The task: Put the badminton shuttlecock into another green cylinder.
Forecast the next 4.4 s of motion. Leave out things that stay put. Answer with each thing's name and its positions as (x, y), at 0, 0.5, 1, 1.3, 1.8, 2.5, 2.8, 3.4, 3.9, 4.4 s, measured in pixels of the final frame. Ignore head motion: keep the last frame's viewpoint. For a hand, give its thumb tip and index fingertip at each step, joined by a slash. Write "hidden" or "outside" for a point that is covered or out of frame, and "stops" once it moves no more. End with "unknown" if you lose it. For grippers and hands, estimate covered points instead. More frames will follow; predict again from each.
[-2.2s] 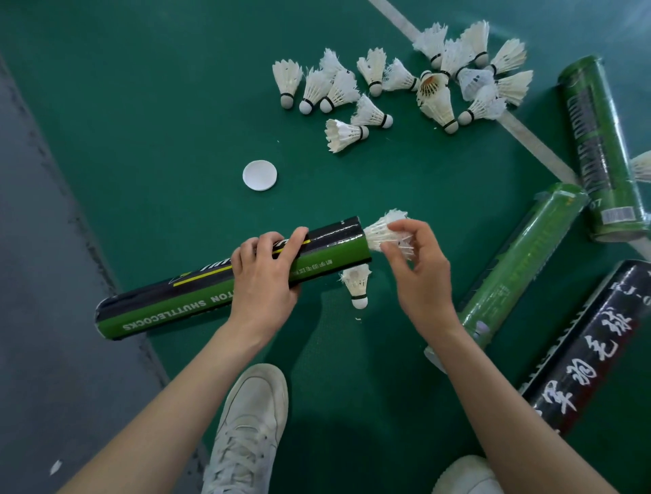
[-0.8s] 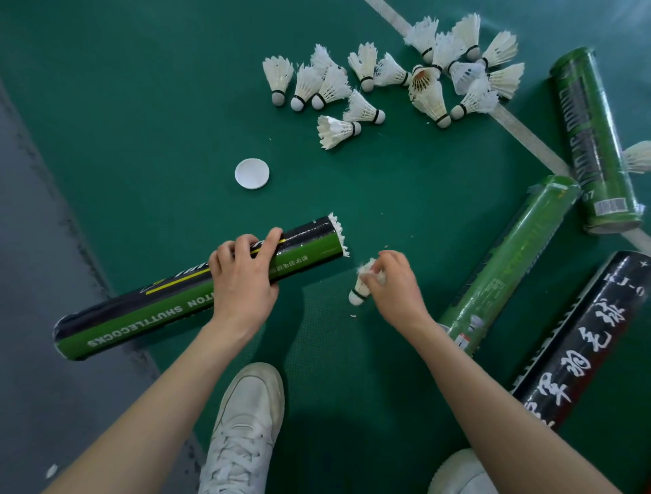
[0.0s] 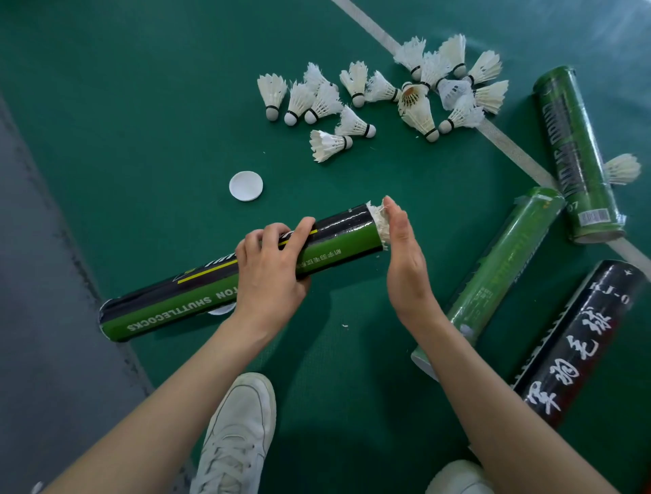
black and green shuttlecock tube: (242, 273) (269, 240) (308, 145) (312, 147) (281, 149) (317, 133) (389, 94) (414, 61) (368, 128) (336, 138)
white feather shuttlecock: (420, 118) (420, 118) (420, 118) (420, 118) (420, 118) (463, 106) (536, 69) (544, 40) hidden hidden
left hand: (300, 276)/(304, 221) (349, 240)/(356, 171) (388, 158)/(401, 88) (382, 155)/(395, 97) (348, 145)/(351, 95) (387, 134)/(396, 83) (447, 103)/(458, 38) (470, 78)/(483, 9) (433, 125)/(436, 70) (398, 130)/(401, 83)
right hand: (398, 208)/(382, 194) (442, 175)/(419, 166) (469, 93)/(461, 88) (462, 92)/(443, 106) (416, 122)/(419, 91) (476, 84)/(479, 91) (592, 23)/(578, 38) (593, 2)/(579, 5) (498, 49)/(483, 44) (465, 98)/(483, 84)

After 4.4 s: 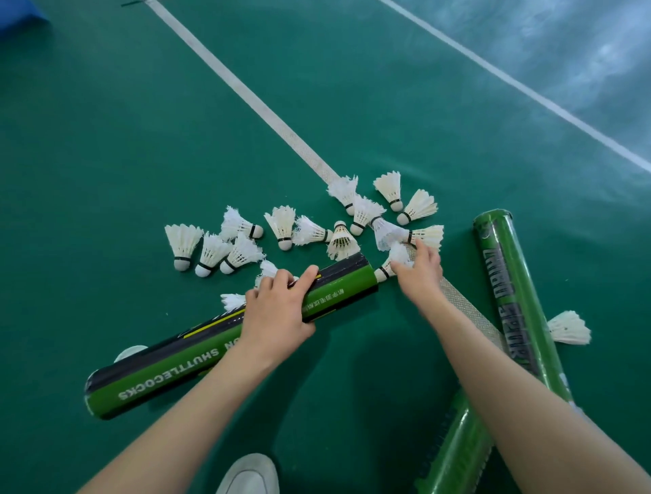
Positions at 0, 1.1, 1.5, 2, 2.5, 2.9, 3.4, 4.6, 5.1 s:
black and green shuttlecock tube: (232, 335) (265, 352) (284, 354) (324, 355) (353, 350) (350, 351) (331, 364) (247, 341) (245, 325)
white feather shuttlecock: (395, 262) (414, 317) (433, 314) (475, 320) (515, 343) (507, 340) hidden hidden hidden
white feather shuttlecock: (568, 329) (568, 329) (568, 329) (568, 329) (553, 327) (560, 333) (520, 277) hidden hidden
left hand: (312, 315)/(315, 260) (333, 353)/(345, 293) (352, 354)/(364, 294) (401, 359)/(416, 301) (441, 363)/(457, 308) (434, 363)/(452, 308) (418, 362)/(422, 302) (333, 316)/(329, 261) (324, 301)/(319, 248)
right hand: (394, 259)/(414, 239) (415, 305)/(404, 291) (461, 305)/(435, 282) (499, 317)/(467, 297) (565, 322)/(562, 319) (567, 329)/(565, 333) (541, 296)/(534, 291) (382, 270)/(375, 251) (382, 223)/(387, 219)

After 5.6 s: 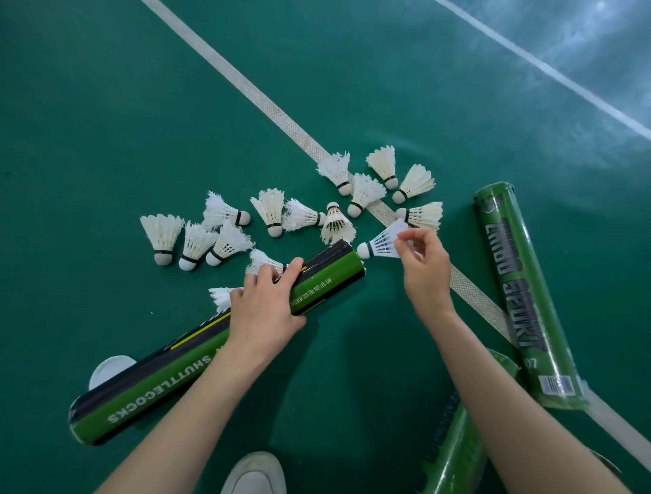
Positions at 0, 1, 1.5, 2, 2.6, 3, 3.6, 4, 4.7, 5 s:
black and green shuttlecock tube: (219, 342) (228, 347) (236, 343) (208, 363) (244, 352) (321, 301) (416, 262) (405, 275) (413, 283) (388, 269)
white plastic shuttlecock: (386, 242) (372, 255) hidden hidden hidden hidden hidden hidden hidden hidden
white feather shuttlecock: (422, 215) (422, 215) (420, 215) (397, 262) (392, 259) (445, 186) (549, 87) (501, 121) (451, 138) (437, 143)
left hand: (304, 308)/(297, 251) (319, 318)/(315, 259) (322, 309)/(313, 252) (300, 323)/(290, 265) (330, 325)/(325, 261) (389, 297)/(364, 210) (484, 259)/(419, 171) (464, 272)/(397, 188) (482, 291)/(407, 195) (443, 274)/(410, 172)
right hand: (396, 240)/(397, 236) (384, 254)/(361, 238) (405, 209)/(409, 209) (405, 255)/(407, 251) (409, 257)/(399, 238) (468, 198)/(460, 163) outside/(618, 82) (599, 100)/(548, 103) (483, 255)/(500, 176) (558, 169)/(564, 131)

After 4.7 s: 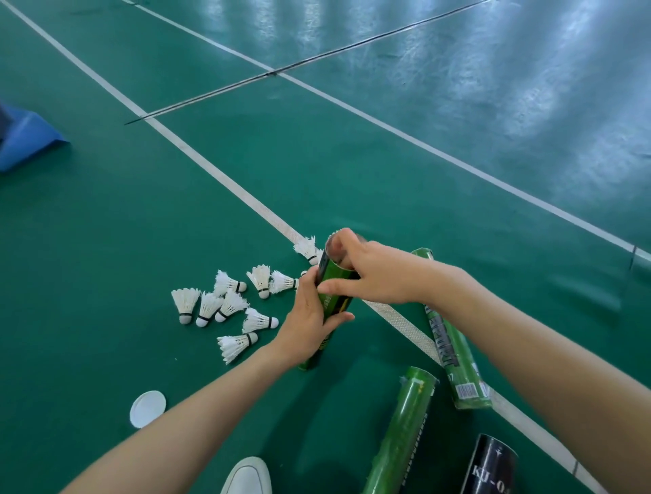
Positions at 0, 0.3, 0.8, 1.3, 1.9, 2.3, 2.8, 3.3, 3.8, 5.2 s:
black and green shuttlecock tube: (325, 310) (310, 303) (243, 351) (231, 375) (223, 373) (277, 311) (309, 286) (305, 286) (194, 397) outside
white feather shuttlecock: (299, 284) (299, 284) (299, 284) (303, 282) (320, 272) (311, 226) (318, 216) (315, 207) (323, 291) (321, 338)
left hand: (354, 309)/(323, 265) (338, 303)/(317, 256) (278, 341)/(269, 290) (262, 359)/(246, 317) (284, 341)/(267, 298) (316, 298)/(286, 250) (339, 283)/(312, 240) (337, 274)/(309, 230) (265, 350)/(252, 301) (121, 442)/(68, 423)
right hand: (316, 287)/(335, 258) (344, 256)/(347, 243) (332, 309)/(335, 302) (297, 288)/(306, 267) (327, 258)/(325, 253) (316, 221)/(310, 218) (322, 243)/(319, 230) (314, 219)/(325, 229) (334, 274)/(332, 286) (155, 431)/(151, 408)

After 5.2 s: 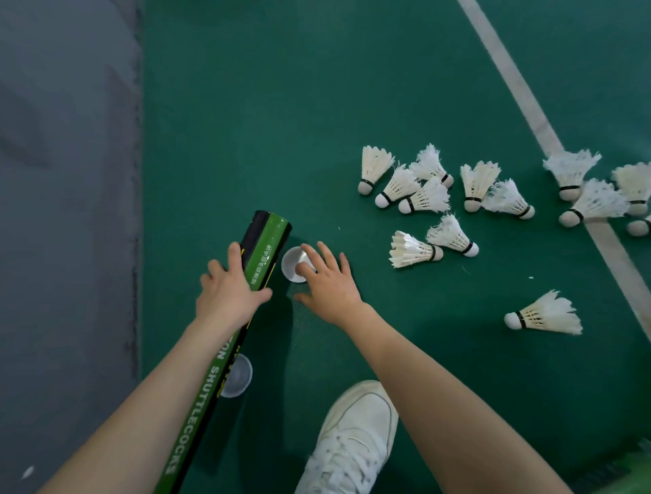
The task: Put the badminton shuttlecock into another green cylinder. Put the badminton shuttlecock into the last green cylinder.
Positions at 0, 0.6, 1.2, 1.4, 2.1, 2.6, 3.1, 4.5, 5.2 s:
black and green shuttlecock tube: (222, 351) (191, 366) (273, 304) (320, 292) (398, 320) (404, 336) (379, 340) (568, 467) (572, 491)
translucent plastic tube cap: (236, 376) (236, 376) (362, 297) (467, 256) (570, 267) (579, 294) hidden hidden hidden
left hand: (269, 287)/(233, 240) (229, 311)/(190, 268) (314, 288)/(288, 229) (368, 290)/(351, 224) (468, 331)/(491, 258) (468, 343)/(492, 268) (466, 359)/(498, 294) (625, 439)/(638, 377) (601, 468)/(633, 420)
right hand: (297, 292)/(299, 267) (243, 398)/(224, 360) (366, 300)/(362, 289) (457, 254)/(452, 256) (594, 264)/(559, 234) (568, 290)/(573, 253) (568, 321)/(543, 295) outside outside

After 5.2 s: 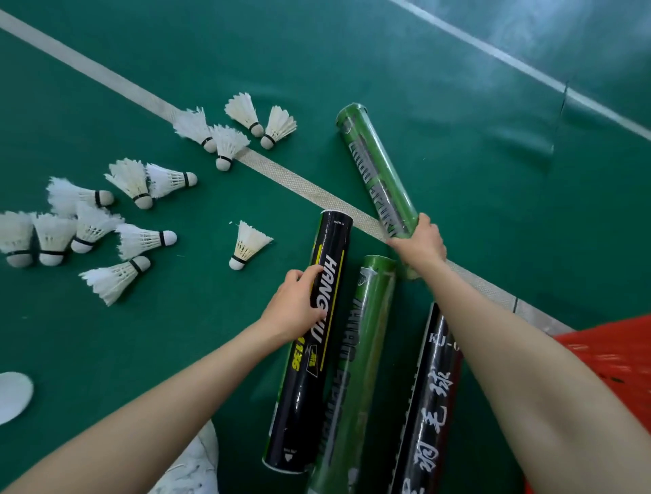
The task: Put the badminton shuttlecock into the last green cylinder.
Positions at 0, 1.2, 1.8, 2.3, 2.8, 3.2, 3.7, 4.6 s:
black and green shuttlecock tube: (310, 339) (290, 329) stops
green tube with silver lettering: (384, 186) (201, 223) (132, 325) (87, 400) (68, 408) (37, 437) (61, 426) (30, 425)
white feather shuttlecock: (249, 244) (249, 244) (249, 244) (213, 228) hidden hidden hidden hidden
white feather shuttlecock: (143, 240) (143, 240) (143, 240) (143, 240) (143, 240) (135, 239) (162, 234) hidden
white feather shuttlecock: (114, 280) (114, 280) (114, 280) (114, 280) (114, 280) (114, 280) (114, 280) (95, 279)
left hand: (325, 306)/(322, 263) (210, 245)/(177, 208) (161, 303)/(110, 248) (149, 357)/(116, 296) (131, 363)/(92, 302) (94, 382)/(38, 338) (120, 377)/(70, 322) (66, 389)/outside
right hand: (384, 236)/(412, 223) (216, 187)/(237, 173) (162, 201)/(192, 191) (220, 223)/(220, 230) (134, 253)/(123, 237) (151, 248)/(113, 233) (148, 225)/(158, 218) (120, 285)/(74, 262)

